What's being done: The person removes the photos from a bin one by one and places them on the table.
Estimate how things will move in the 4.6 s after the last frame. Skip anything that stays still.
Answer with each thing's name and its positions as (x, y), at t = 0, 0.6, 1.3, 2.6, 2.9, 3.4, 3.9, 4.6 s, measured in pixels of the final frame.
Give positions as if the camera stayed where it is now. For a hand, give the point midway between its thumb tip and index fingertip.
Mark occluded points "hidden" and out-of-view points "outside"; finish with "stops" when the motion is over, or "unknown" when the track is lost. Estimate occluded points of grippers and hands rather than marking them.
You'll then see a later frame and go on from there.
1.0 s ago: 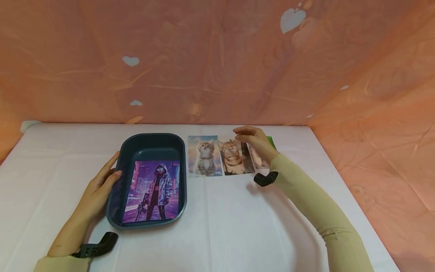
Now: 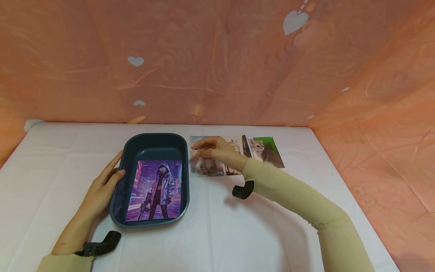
purple cyberpunk hooded figure photo: (156, 190) (156, 190) (156, 190) (155, 189) (156, 187) (154, 183) (153, 178) (187, 179)
right hand: (192, 151) (166, 155) (143, 158) (145, 159) (145, 161) (149, 156) (156, 149) (186, 153)

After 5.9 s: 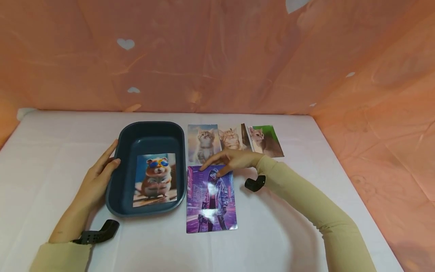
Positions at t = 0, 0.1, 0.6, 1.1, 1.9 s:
right hand: (206, 175) (206, 175) (207, 173) (209, 168) (199, 140)

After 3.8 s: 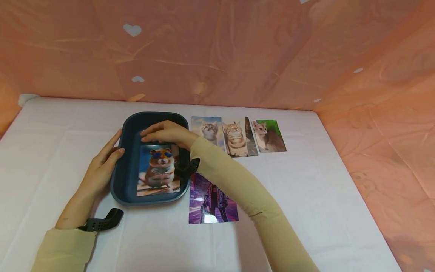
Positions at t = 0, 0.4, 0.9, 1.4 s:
right hand: (138, 137) (141, 144) (142, 149) (147, 148)

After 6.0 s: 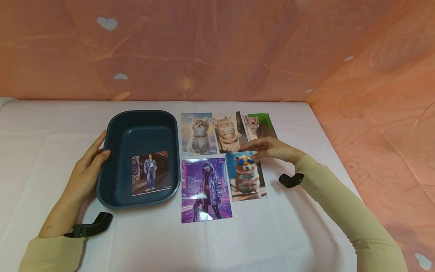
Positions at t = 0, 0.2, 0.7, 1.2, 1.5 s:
right hand: (243, 153) (243, 153) (244, 150) (225, 141) (210, 137)

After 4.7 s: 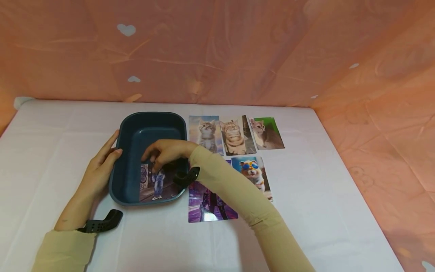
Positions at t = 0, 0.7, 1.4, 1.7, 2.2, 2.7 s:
photo of person in denim: (158, 181) (156, 182) (155, 179) (154, 176) (158, 168) (180, 158)
right hand: (144, 167) (145, 171) (144, 166) (141, 159) (149, 150) (179, 140)

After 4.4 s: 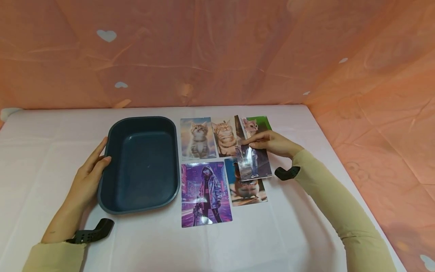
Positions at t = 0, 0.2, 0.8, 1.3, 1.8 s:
photo of person in denim: (254, 159) (260, 162) (273, 166) stops
right hand: (243, 145) (249, 146) (264, 149) (264, 149) (268, 147)

